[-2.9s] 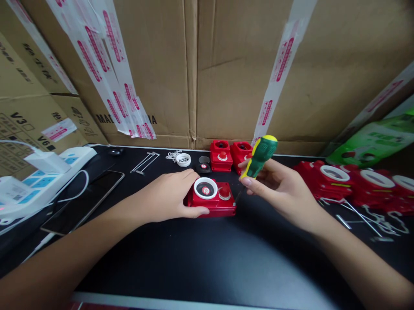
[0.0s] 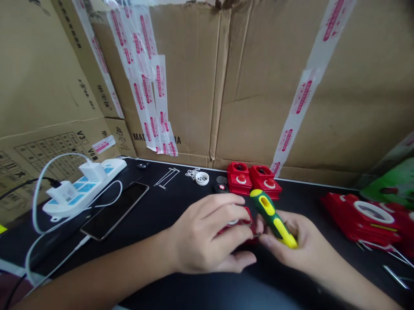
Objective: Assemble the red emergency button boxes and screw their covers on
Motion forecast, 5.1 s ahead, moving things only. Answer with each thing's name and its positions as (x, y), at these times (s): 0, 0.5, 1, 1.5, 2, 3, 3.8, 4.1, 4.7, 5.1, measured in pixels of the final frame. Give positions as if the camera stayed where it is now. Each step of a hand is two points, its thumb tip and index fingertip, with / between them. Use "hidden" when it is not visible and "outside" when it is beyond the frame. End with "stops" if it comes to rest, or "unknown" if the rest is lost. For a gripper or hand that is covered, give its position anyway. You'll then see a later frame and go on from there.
green and yellow screwdriver: (275, 220) (267, 225) (296, 201) (299, 198) (286, 201) (284, 199) (279, 200) (279, 199) (283, 198) (285, 198)
red box base: (246, 241) (246, 241) (246, 241) (246, 241) (234, 237) (233, 236) (232, 235) (232, 234) (233, 233) (234, 226)
white plastic ring: (232, 221) (232, 221) (232, 221) (232, 221) (229, 212) (229, 210) (229, 210) (229, 209) (230, 206) (232, 206)
left hand: (253, 252)/(251, 232) (238, 225)/(242, 230) (200, 170)/(200, 170) (212, 190)/(216, 188) (226, 248)/(232, 201) (222, 243)/(229, 195) (225, 239)/(230, 200) (226, 231)/(232, 200) (225, 224)/(233, 204) (228, 223)/(234, 204)
right hand: (250, 237)/(258, 235) (243, 247)/(248, 238) (273, 203)/(272, 204) (286, 186)/(277, 195) (273, 190)/(267, 202) (272, 190)/(267, 203) (267, 193)/(264, 205) (267, 191)/(264, 206) (271, 191)/(267, 204) (272, 190)/(269, 203)

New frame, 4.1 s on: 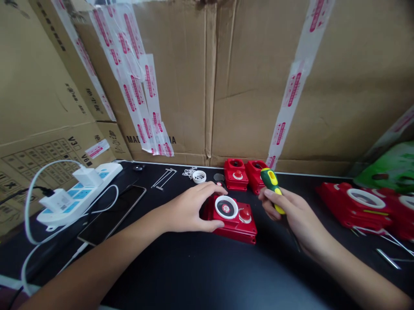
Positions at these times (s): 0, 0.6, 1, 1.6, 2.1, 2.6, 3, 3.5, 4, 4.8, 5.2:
green and yellow screwdriver: (274, 193) (279, 192) (281, 191) (272, 186) (265, 208) (264, 212) stops
red box cover with round hole: (233, 214) (234, 214) (236, 214) (278, 273) (262, 293) (244, 275) stops
white plastic ring: (226, 207) (227, 203) (228, 203) (254, 251) (248, 295) (235, 267) stops
clear round disc: hidden hidden hidden hidden (225, 208) (226, 208) (226, 210) (212, 173) (218, 173) (219, 176) (220, 177)
left hand: (224, 228)/(229, 197) (223, 221)/(230, 201) (225, 220)/(231, 201) (253, 285)/(251, 246) (246, 298)/(248, 276) (228, 227)/(236, 210) (228, 218)/(231, 213) (212, 179)/(214, 172) (221, 175)/(222, 169) (224, 178)/(224, 173) (223, 175)/(222, 170)
right hand: (263, 186)/(261, 201) (266, 185)/(264, 198) (267, 184)/(265, 198) (265, 188)/(269, 198) (264, 213)/(270, 216) (263, 215)/(268, 217) stops

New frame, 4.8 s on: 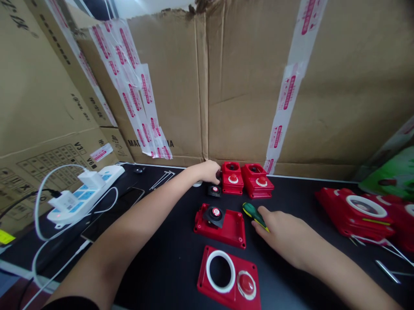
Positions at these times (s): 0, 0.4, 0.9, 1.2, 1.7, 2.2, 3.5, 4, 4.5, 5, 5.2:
red box base: (221, 226) (221, 226) (221, 226) (221, 226) (221, 226) (221, 226) (221, 226) (221, 226) (219, 223) (213, 212) (213, 211)
black button module with red centre: (215, 215) (215, 215) (215, 215) (215, 218) (216, 218) (212, 184) (215, 187) stops
left hand: (221, 181)/(221, 175) (218, 178)/(218, 174) (211, 234)/(219, 199) (213, 236)/(218, 207) (215, 222)/(220, 216) (217, 186)/(214, 186) (214, 188)/(215, 185) (203, 215)/(207, 216) (196, 235)/(198, 228) (192, 225)/(194, 221) (193, 222)/(197, 219)
right hand: (256, 220)/(260, 223) (255, 220)/(260, 223) (256, 222)/(265, 224) (258, 222)/(271, 227) (257, 217)/(269, 225) (257, 218)/(268, 228) (255, 221)/(266, 229) (254, 213)/(258, 220) (246, 219)/(241, 226) (237, 296)/(235, 265) outside/(223, 253)

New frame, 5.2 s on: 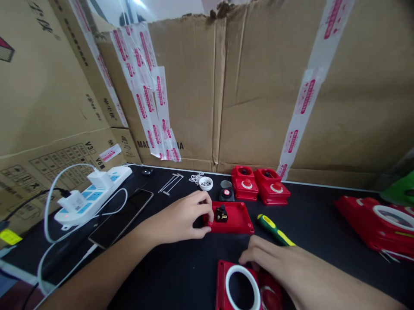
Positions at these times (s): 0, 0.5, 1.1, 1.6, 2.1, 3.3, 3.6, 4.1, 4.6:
red box cover with round hole: (254, 291) (245, 273) (250, 277) (251, 280) (252, 277) (249, 269) (249, 269) (249, 268) (250, 272)
white plastic ring: (243, 289) (234, 266) (238, 269) (240, 272) (240, 269) (239, 261) stops
left hand: (207, 229)/(212, 226) (235, 277)/(244, 253) (228, 301)/(234, 257) (229, 302)/(236, 258) outside/(234, 259) (231, 292)/(233, 249) (230, 294)/(233, 251) (228, 293)/(231, 247) (231, 300)/(232, 247)
right hand: outside/(242, 266) (255, 308)/(243, 268) (238, 292)/(241, 266) (241, 292)/(248, 267) (246, 287)/(250, 271) (234, 289)/(245, 259) (237, 281)/(244, 262) (234, 290)/(243, 257) (240, 283)/(240, 258)

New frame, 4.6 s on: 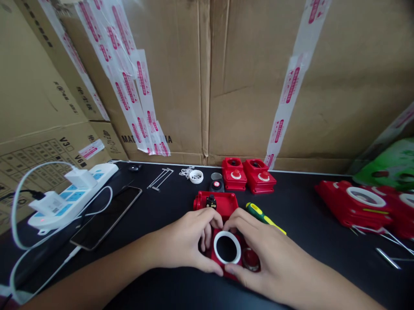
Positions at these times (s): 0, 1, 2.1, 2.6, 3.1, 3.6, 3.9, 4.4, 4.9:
white plastic ring: (227, 249) (226, 249) (229, 252) (232, 252) (234, 250) (232, 250) (234, 245) (230, 233) (187, 167)
left hand: (220, 283)/(221, 235) (222, 293)/(217, 236) (223, 294)/(224, 240) (227, 294)/(226, 238) (229, 291)/(227, 237) (225, 290)/(224, 239) (229, 292)/(226, 236) (222, 252)/(230, 249) (183, 170)/(185, 170)
right hand: (228, 267)/(229, 244) (236, 259)/(229, 245) (230, 284)/(231, 247) (240, 272)/(234, 251) (251, 264)/(235, 248) (236, 268)/(231, 249) (242, 257)/(229, 236) (238, 246)/(229, 221) (249, 232)/(235, 214)

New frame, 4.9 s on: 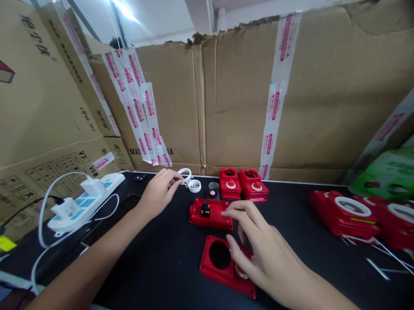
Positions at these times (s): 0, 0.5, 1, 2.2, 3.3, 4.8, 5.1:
red box cover with round hole: (229, 264) (229, 264) (229, 264) (229, 264) (229, 264) (235, 259) (236, 245)
white plastic ring: (184, 176) (192, 179) stops
left hand: (181, 178)/(182, 179) (189, 180)/(190, 181) (191, 184)/(193, 184) (195, 189)/(198, 184) (191, 188)/(197, 183) (216, 269)/(218, 256) (202, 219)/(205, 190)
right hand: (234, 233)/(223, 217) (235, 242)/(225, 239) (234, 236)/(225, 234) (234, 233)/(224, 230) (237, 229)/(227, 226) (247, 274)/(235, 253) (253, 263)/(227, 227)

